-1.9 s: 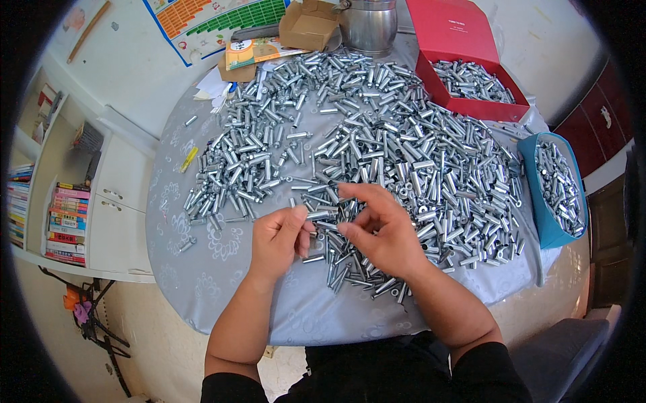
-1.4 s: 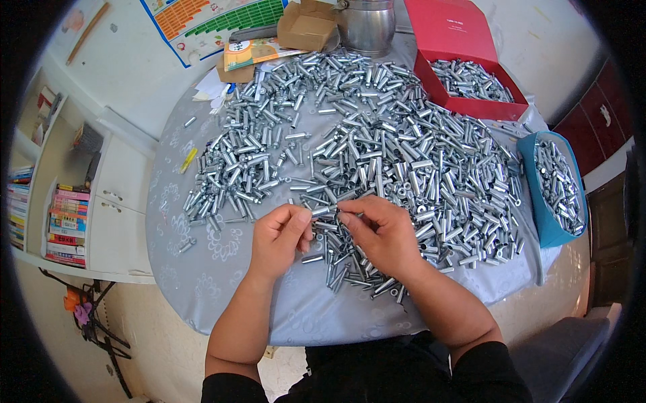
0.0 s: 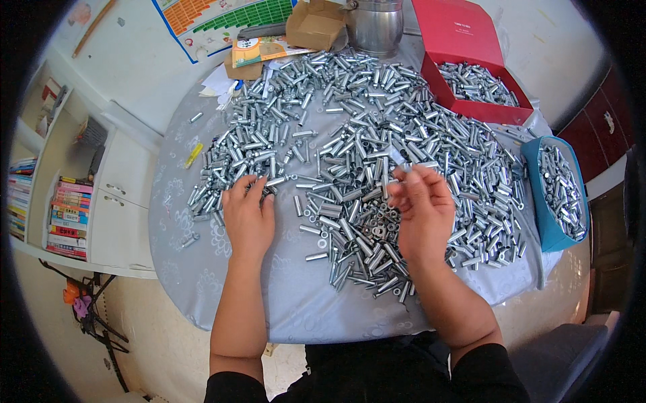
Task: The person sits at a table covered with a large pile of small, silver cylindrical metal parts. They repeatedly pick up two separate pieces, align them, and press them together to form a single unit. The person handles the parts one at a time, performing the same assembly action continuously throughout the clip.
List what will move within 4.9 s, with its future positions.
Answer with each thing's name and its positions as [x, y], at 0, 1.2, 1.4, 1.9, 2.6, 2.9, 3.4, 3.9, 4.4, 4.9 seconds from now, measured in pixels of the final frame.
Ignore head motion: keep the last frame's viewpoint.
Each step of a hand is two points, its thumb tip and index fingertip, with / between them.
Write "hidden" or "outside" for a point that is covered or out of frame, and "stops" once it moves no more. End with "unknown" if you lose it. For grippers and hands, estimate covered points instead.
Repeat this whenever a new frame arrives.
left hand: [268, 197]/[263, 183] [318, 222]/[322, 212] [315, 220]/[320, 211] [313, 217]/[317, 207] [313, 217]/[318, 207] [314, 217]/[319, 208] [313, 217]/[316, 206] [308, 209]/[314, 213] [306, 206]/[311, 215] [312, 210]/[318, 213]
right hand: [411, 177]/[407, 166] [351, 218]/[350, 208] [350, 223]/[349, 205] [348, 223]/[346, 205] [349, 219]/[348, 206] [349, 218]/[348, 205] [349, 221]/[349, 206] stops

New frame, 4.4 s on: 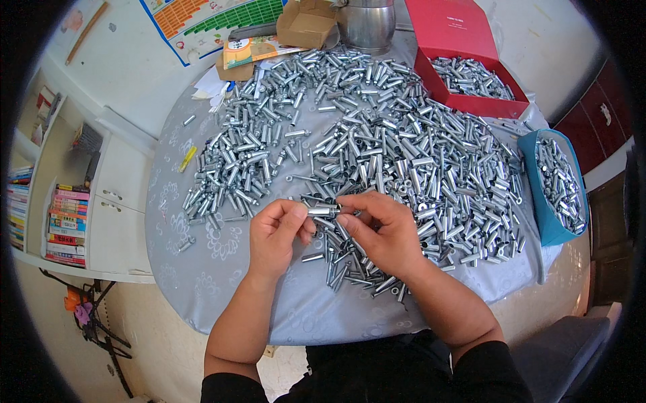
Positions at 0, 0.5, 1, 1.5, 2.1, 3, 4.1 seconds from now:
left hand: [300, 207]/[306, 215] [306, 210]/[313, 213] [299, 207]/[307, 210] [315, 219]/[320, 209] [319, 222]/[323, 212] [281, 198]/[280, 185] [308, 213]/[311, 202]
right hand: [345, 223]/[343, 203] [344, 224]/[344, 207] [352, 215]/[349, 199] [345, 220]/[344, 207] [344, 221]/[344, 208] [401, 176]/[405, 165] [342, 218]/[343, 215]

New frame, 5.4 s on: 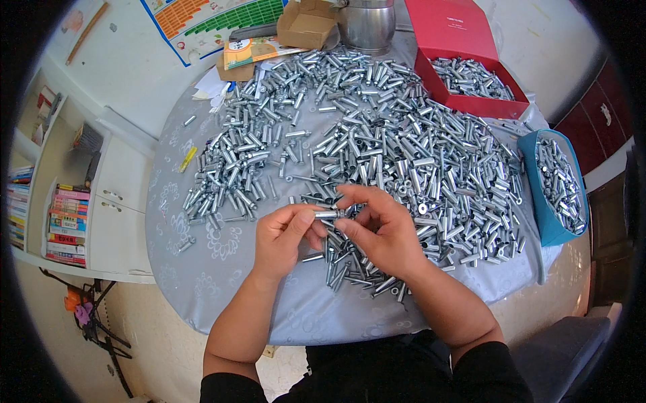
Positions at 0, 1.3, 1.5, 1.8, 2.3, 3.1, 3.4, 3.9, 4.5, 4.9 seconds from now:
left hand: [307, 213]/[321, 211] [308, 213]/[319, 204] [309, 213]/[318, 205] [301, 207]/[311, 212] [300, 204]/[309, 209] [304, 207]/[311, 206] [310, 214]/[314, 211] [290, 203]/[287, 194] [259, 206]/[252, 196] [276, 216]/[278, 202]
right hand: [343, 221]/[342, 204] [344, 219]/[344, 204] [344, 220]/[344, 207] [349, 217]/[346, 200] [348, 219]/[346, 204] [350, 220]/[350, 201] [346, 220]/[345, 203] [387, 186]/[390, 182] [379, 189]/[380, 178] [360, 200]/[360, 194]

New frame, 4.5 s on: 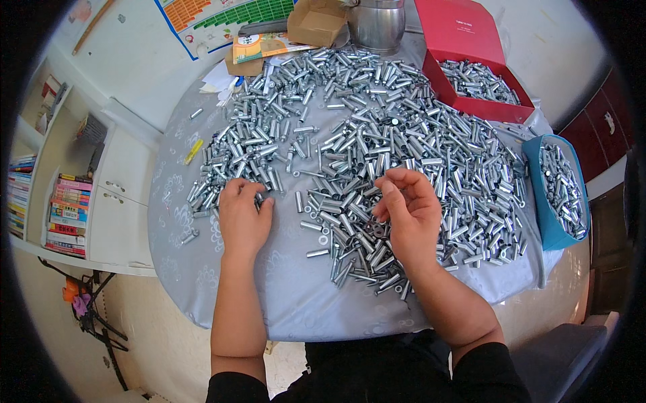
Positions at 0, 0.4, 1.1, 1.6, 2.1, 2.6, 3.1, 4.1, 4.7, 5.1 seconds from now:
silver expansion bolt: hidden [282, 203] [322, 208] [335, 208] [334, 208] [333, 206] [334, 210] [333, 209] [331, 213] [334, 218]
left hand: [265, 200]/[258, 190] [282, 210]/[284, 196] [310, 211]/[317, 188] [318, 211]/[327, 204] [315, 208]/[327, 210] [312, 206]/[324, 210] [313, 206]/[325, 210] [314, 207]/[327, 211] [312, 204]/[321, 222] [317, 207]/[325, 226]
right hand: [387, 186]/[389, 175] [369, 196]/[368, 190] [351, 209]/[350, 206] [351, 212]/[349, 206] [347, 218]/[348, 204] [348, 215]/[347, 206] [348, 214]/[346, 203] [350, 214]/[347, 205] [348, 222]/[350, 197] [346, 228]/[347, 216]

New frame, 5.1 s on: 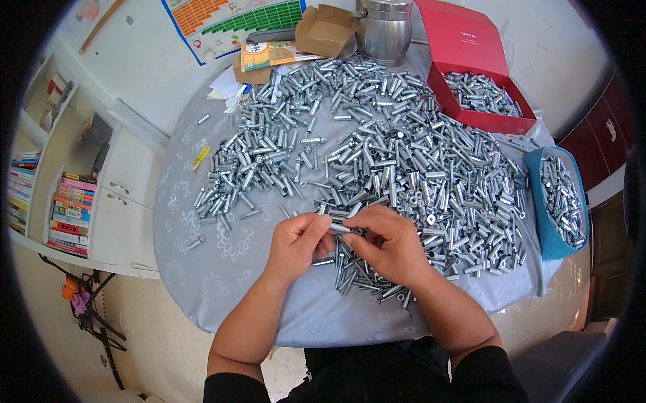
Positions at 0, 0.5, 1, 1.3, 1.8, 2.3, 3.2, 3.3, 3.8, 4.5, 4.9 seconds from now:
silver expansion bolt: [339, 229] [330, 219] [338, 218] [342, 225] [338, 223] hidden hidden hidden hidden hidden hidden
left hand: [323, 218]/[330, 236] [313, 211]/[320, 228] [328, 223]/[332, 210] [330, 226]/[331, 217] [324, 223]/[326, 218] [318, 216]/[311, 208] [323, 225]/[319, 214] [325, 227]/[321, 216] [323, 221]/[332, 218] stops
right hand: [351, 239]/[353, 226] [358, 233]/[358, 217] [359, 228]/[359, 215] [356, 231]/[357, 219] [357, 227]/[357, 215] [368, 213]/[372, 212] [359, 221]/[358, 218] [353, 227]/[354, 222] [356, 225]/[356, 212] stops

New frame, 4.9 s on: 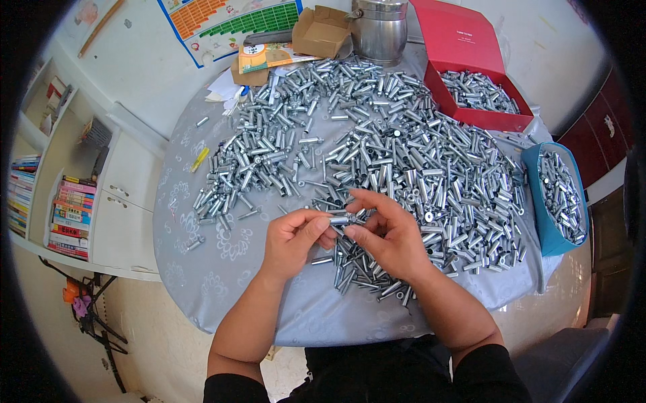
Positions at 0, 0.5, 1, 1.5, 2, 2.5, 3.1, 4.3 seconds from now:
left hand: [321, 220]/[330, 218] [319, 218]/[329, 217] [316, 212]/[325, 230] [311, 208]/[317, 237] [321, 214]/[326, 239] [329, 220]/[333, 219] [320, 219]/[327, 213] [292, 207]/[284, 191]
right hand: [352, 226]/[354, 210] [355, 223]/[354, 208] [357, 229]/[356, 217] [351, 236]/[349, 222] [349, 240]/[345, 218] [359, 223]/[356, 212] [355, 223]/[356, 211] [386, 198]/[387, 183]

